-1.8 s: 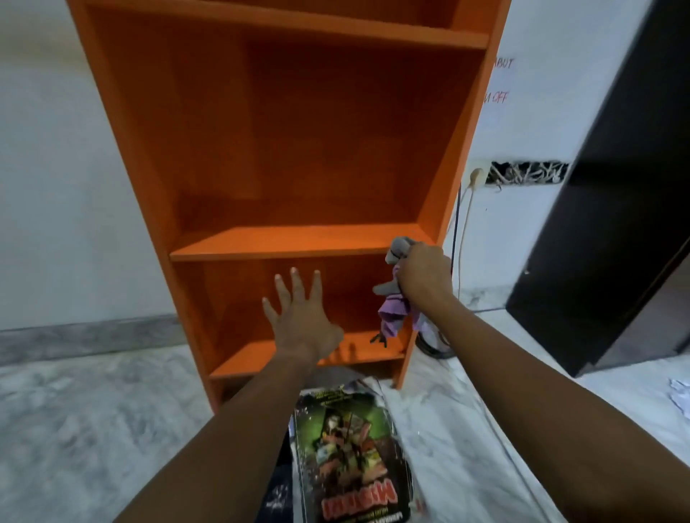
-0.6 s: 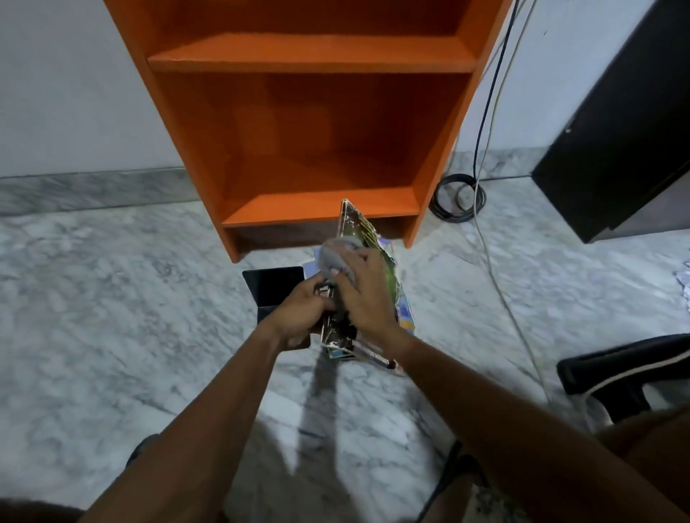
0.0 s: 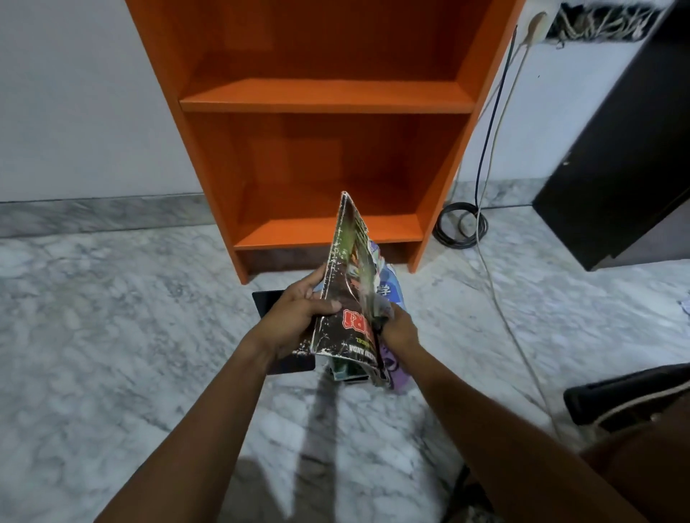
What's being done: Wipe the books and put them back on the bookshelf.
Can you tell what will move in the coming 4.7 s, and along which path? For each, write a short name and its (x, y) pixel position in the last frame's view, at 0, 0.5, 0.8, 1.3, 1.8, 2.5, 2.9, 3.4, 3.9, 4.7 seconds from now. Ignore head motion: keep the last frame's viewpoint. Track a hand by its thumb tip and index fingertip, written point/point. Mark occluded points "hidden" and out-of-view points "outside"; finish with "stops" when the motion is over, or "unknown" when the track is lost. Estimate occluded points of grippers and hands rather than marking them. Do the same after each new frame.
grey and purple rag: (388, 340) (422, 276) (344, 263) (358, 249) (396, 309) (328, 246) (392, 203) (379, 82) (283, 79) (328, 152)
worn Misteri magazine: (350, 291) (350, 258) (281, 231) (363, 315) (322, 278) (291, 167) (309, 126) outside outside (231, 77)
left hand: (339, 308)/(343, 264) (307, 285)/(309, 259) (324, 200)/(339, 228) (341, 256)/(372, 270) (286, 220)/(309, 221) (291, 195)/(322, 202) (278, 113)/(302, 124) (231, 98)/(232, 53) outside (260, 152)/(242, 130)
right hand: (382, 319)/(375, 312) (392, 271)/(393, 257) (352, 277)/(346, 270) (358, 207)/(344, 209) (362, 270)/(354, 279) (324, 240)/(328, 220) (369, 145)/(361, 160) (354, 32)/(360, 23) (256, 39)/(272, 54) (309, 111)/(316, 114)

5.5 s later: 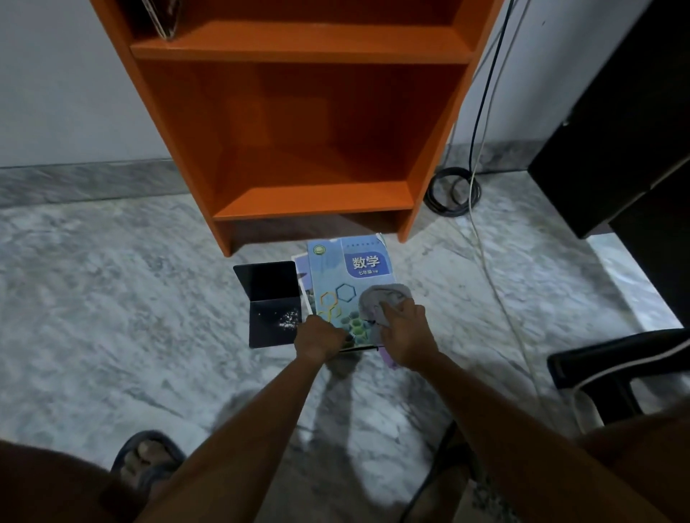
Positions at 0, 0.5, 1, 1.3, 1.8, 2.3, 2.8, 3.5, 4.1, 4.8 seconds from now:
grey and purple rag: (383, 305) (359, 308) (365, 207) (395, 253) (406, 208) (303, 187) (379, 254) (311, 186) (404, 79) outside
blue Chinese math textbook: (351, 289) (351, 287) (371, 302) (350, 313) (350, 201) (291, 239) (239, 177) (185, 111) outside outside
left hand: (347, 333)/(332, 340) (337, 320)/(340, 300) (339, 323)/(344, 262) (321, 322)/(328, 257) (320, 223)/(291, 175) (279, 174)/(316, 183) (206, 93)/(251, 101) (266, 142)/(304, 164) (245, 32)/(250, 5) outside
right hand: (381, 328)/(382, 314) (367, 323)/(363, 311) (364, 222)/(365, 215) (401, 247)/(394, 257) (368, 211)/(368, 202) (283, 222)/(297, 168) (351, 212)/(341, 200) (321, 219)/(318, 187) (369, 49)/(364, 61) outside

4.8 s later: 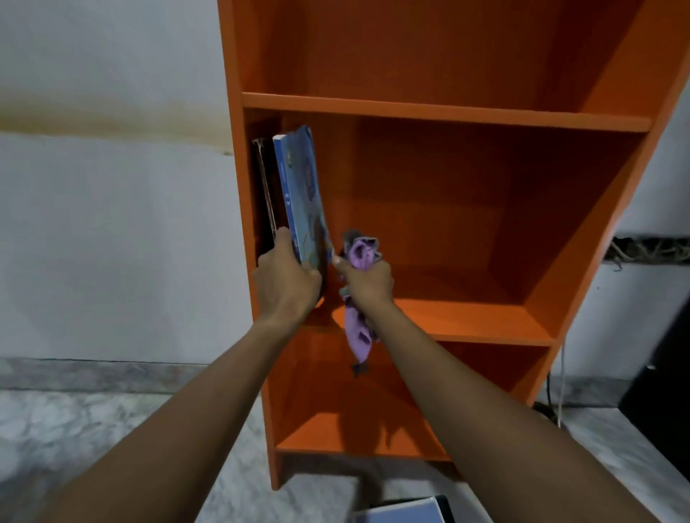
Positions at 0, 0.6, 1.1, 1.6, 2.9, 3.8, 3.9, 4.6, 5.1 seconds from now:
grey and purple rag: (359, 291) (339, 308) outside outside (477, 513) outside outside outside outside
blue Chinese math textbook: (305, 205) (275, 268) outside stops
Kolam Hias garden book: (404, 512) (404, 512) outside outside outside outside outside (361, 502) outside
left hand: (308, 262)/(300, 244) (293, 290)/(279, 278) outside outside outside outside outside/(414, 515) (360, 469)/(395, 491) (353, 471)/(395, 468)
right hand: (330, 258)/(347, 280) (318, 272)/(333, 291) outside/(454, 500) outside (481, 512)/(488, 503) (460, 513)/(466, 494) (461, 521)/(449, 517) outside (440, 490)/(430, 497)

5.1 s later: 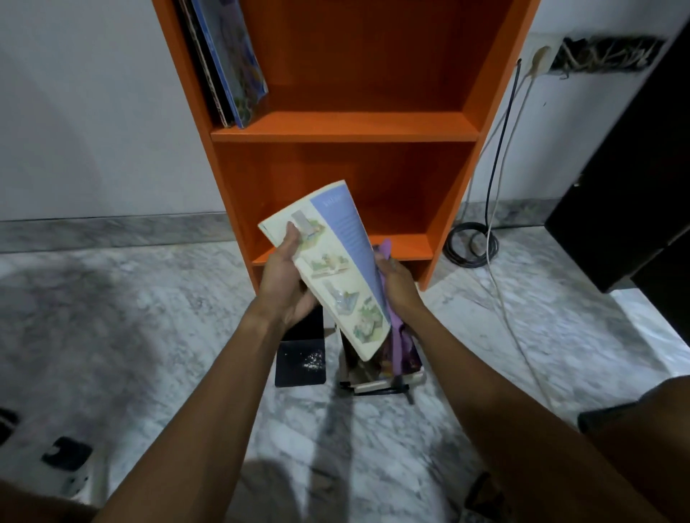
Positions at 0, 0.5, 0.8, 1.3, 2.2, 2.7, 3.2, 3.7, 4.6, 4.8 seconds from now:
grey and purple rag: (394, 313) (373, 236) (329, 246) (393, 189) (282, 122) (297, 125) (400, 333) (399, 348) (392, 324) (375, 307)
Kolam Hias garden book: (334, 267) (319, 225) (304, 204) (310, 130) (233, 32) (234, 48) stops
black Cyber Law book: (377, 364) (377, 364) (377, 364) (377, 364) (377, 364) (377, 364) (368, 327) (372, 322) (363, 335) (362, 331)
left hand: (296, 226)/(331, 227) (338, 227)/(342, 245) (306, 219)/(323, 219) (272, 142)/(283, 128) (234, 75)/(227, 70) (241, 110)/(224, 101) (363, 352)/(353, 357) (362, 359)/(356, 354) (341, 353)/(349, 299) (346, 346)/(356, 295)
right hand: (373, 252)/(369, 266) (360, 244)/(380, 262) (327, 254)/(317, 237) (368, 116)/(376, 152) (241, 72)/(263, 95) (284, 76)/(294, 87) (409, 296)/(415, 288) (388, 359)/(390, 341) (398, 299)/(391, 301) (371, 274)/(370, 255)

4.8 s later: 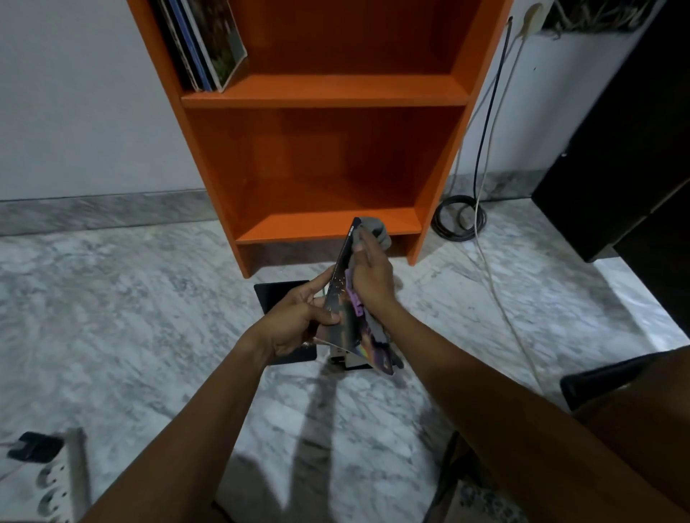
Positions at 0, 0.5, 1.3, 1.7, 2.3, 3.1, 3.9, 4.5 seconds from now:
grey and purple rag: (364, 280) (373, 294) (313, 243) (346, 247) (378, 284) (367, 249) (302, 70) (267, 98)
black Cyber Law book: (350, 302) (332, 256) (301, 237) (344, 289) (316, 232) (320, 207) outside outside
left hand: (335, 320)/(344, 269) (314, 284)/(313, 233) (281, 208)/(319, 227) (310, 226)/(352, 235) (262, 196)/(290, 204) (313, 196)/(340, 200) outside (217, 50)/(195, 42)
right hand: (359, 247)/(357, 228) (378, 284)/(365, 273) (298, 287)/(288, 248) (350, 204)/(351, 190) (364, 234)/(369, 251) (364, 199)/(354, 204) (284, 15)/(300, 26) (224, 39)/(250, 44)

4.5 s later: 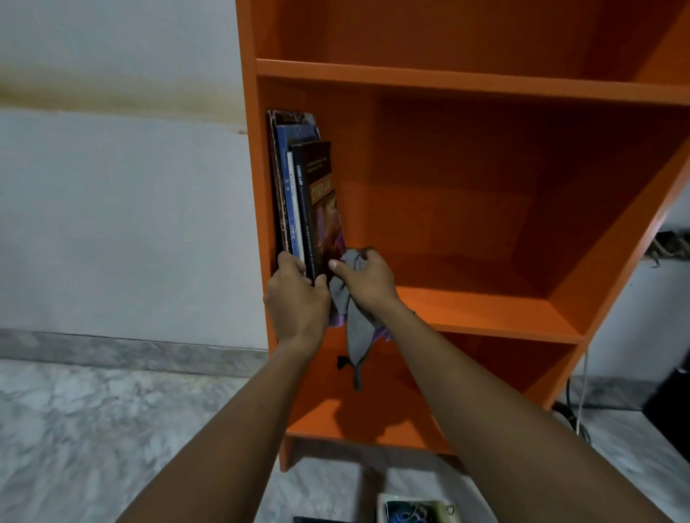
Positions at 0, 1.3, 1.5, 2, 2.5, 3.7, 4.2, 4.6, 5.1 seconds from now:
grey and purple rag: (356, 307) outside outside (472, 501) (452, 494) (488, 501) outside (442, 484) (473, 474)
black Cyber Law book: (320, 210) hidden hidden (334, 245) stops
thick cream Kompilasi Hukum Telematika book: (418, 510) outside outside outside outside (418, 485) outside outside (401, 455)
left hand: (322, 274)/(305, 270) outside outside outside outside (428, 520)/(425, 491) outside outside/(401, 483) (351, 430)/(364, 443)
right hand: (329, 260)/(349, 259) outside outside (471, 509)/(478, 512) (445, 518)/(450, 502) outside outside/(432, 479) (437, 492)/(422, 517) (454, 492)/(447, 472)

